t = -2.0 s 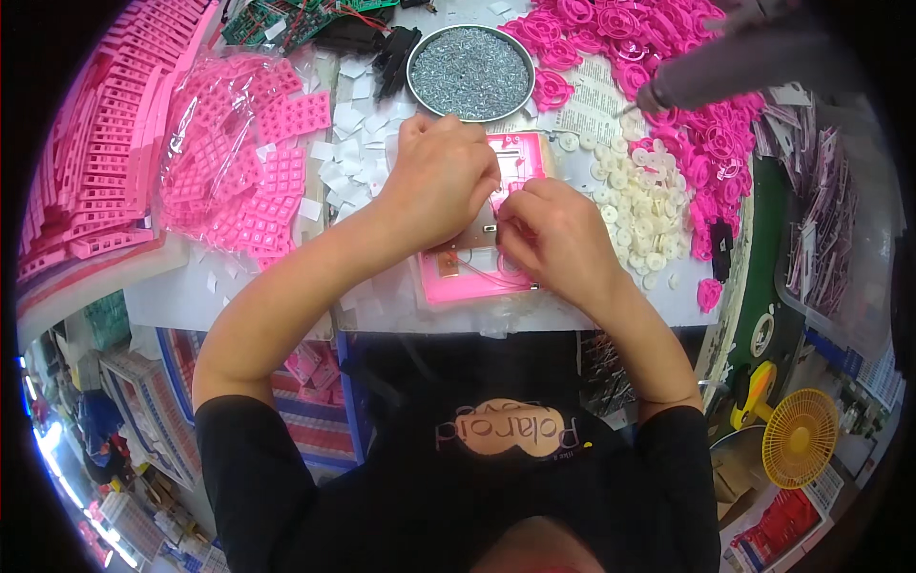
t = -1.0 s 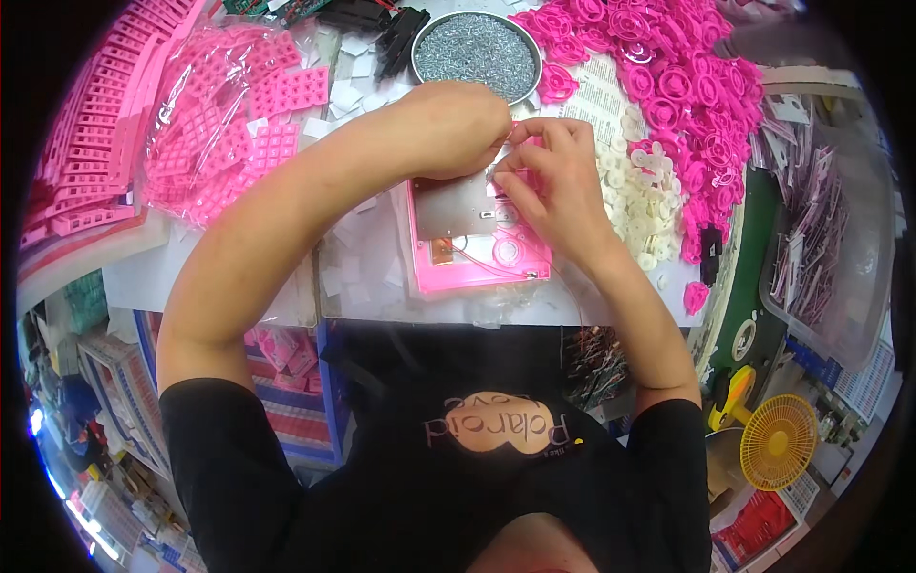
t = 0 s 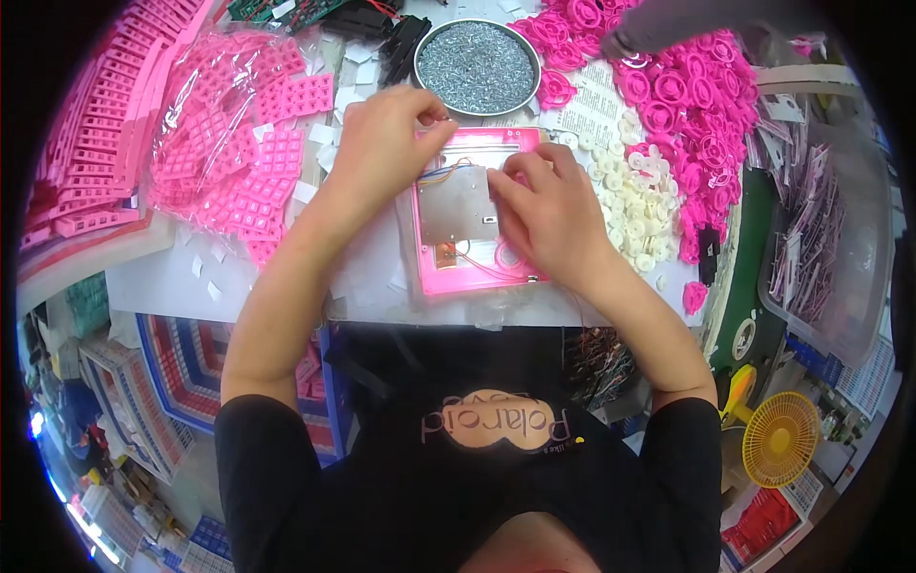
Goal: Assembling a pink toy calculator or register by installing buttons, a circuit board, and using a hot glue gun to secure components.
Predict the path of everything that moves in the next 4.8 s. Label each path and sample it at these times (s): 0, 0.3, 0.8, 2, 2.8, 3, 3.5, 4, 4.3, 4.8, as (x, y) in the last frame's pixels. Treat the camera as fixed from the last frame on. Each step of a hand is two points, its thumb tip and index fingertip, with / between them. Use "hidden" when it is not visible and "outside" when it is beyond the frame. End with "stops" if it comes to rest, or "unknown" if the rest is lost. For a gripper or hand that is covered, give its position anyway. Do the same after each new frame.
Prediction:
black and gray plastic module: hidden hidden hidden (465, 204) (481, 249) (491, 231) (502, 264) (473, 202) stops
left hand: (453, 128)/(435, 120) (465, 160)/(461, 146) (461, 181)/(461, 173) (430, 165)/(427, 159) (422, 165)/(421, 158) (428, 168)/(427, 161) (435, 176)/(434, 167) (433, 176)/(431, 166) (434, 173)/(433, 162) (442, 184)/(445, 174)
right hand: (503, 199)/(499, 178) (485, 167)/(488, 157) (497, 163)/(498, 123) (470, 220)/(456, 157) (519, 265)/(503, 219) (513, 211)/(508, 177) (536, 277)/(513, 241) (510, 223)/(502, 178) (520, 188)/(514, 162) (503, 218)/(483, 171)

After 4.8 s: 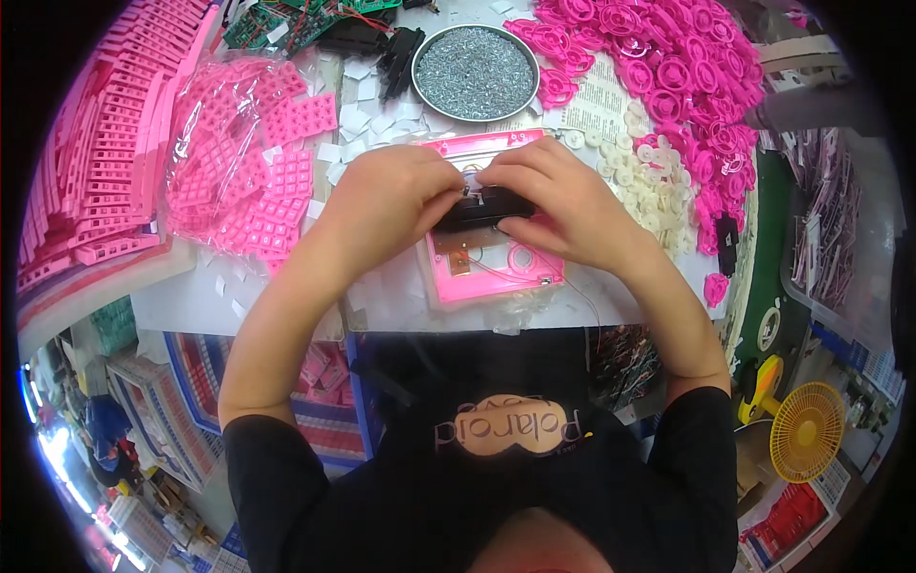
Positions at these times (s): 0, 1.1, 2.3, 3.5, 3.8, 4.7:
black and gray plastic module: (482, 211) (458, 225) (483, 206) (474, 210) (469, 212) (463, 194)
gray electric screwdriver: (816, 107) hidden (740, 69) (700, 196) (693, 195) (763, 15)
left hand: (450, 193)/(452, 183) (456, 201)/(444, 197) (496, 121)/(473, 114) (467, 240)/(456, 194) (469, 242)/(455, 200) (478, 223)/(451, 177)
right hand: (513, 222)/(489, 178) (493, 244)/(492, 215) (649, 64)/outside (505, 199)/(516, 118) (485, 202)/(495, 129) (517, 223)/(489, 148)

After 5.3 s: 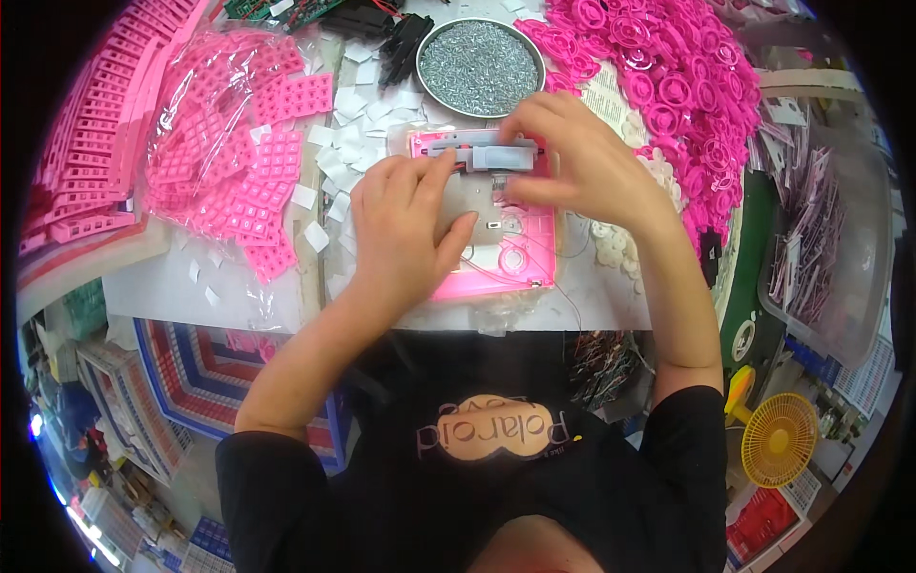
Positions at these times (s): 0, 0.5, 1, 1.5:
gray electric screwdriver: (783, 51) (783, 51) (695, 75) (761, 158)
left hand: (459, 216)/(450, 151) (454, 186)/(450, 142) (480, 61)/(474, 58) (501, 183)/(503, 179)
right hand: (518, 158)/(519, 123) (516, 166)/(516, 141) (633, 81)/(608, 24) (669, 122)/(666, 53)

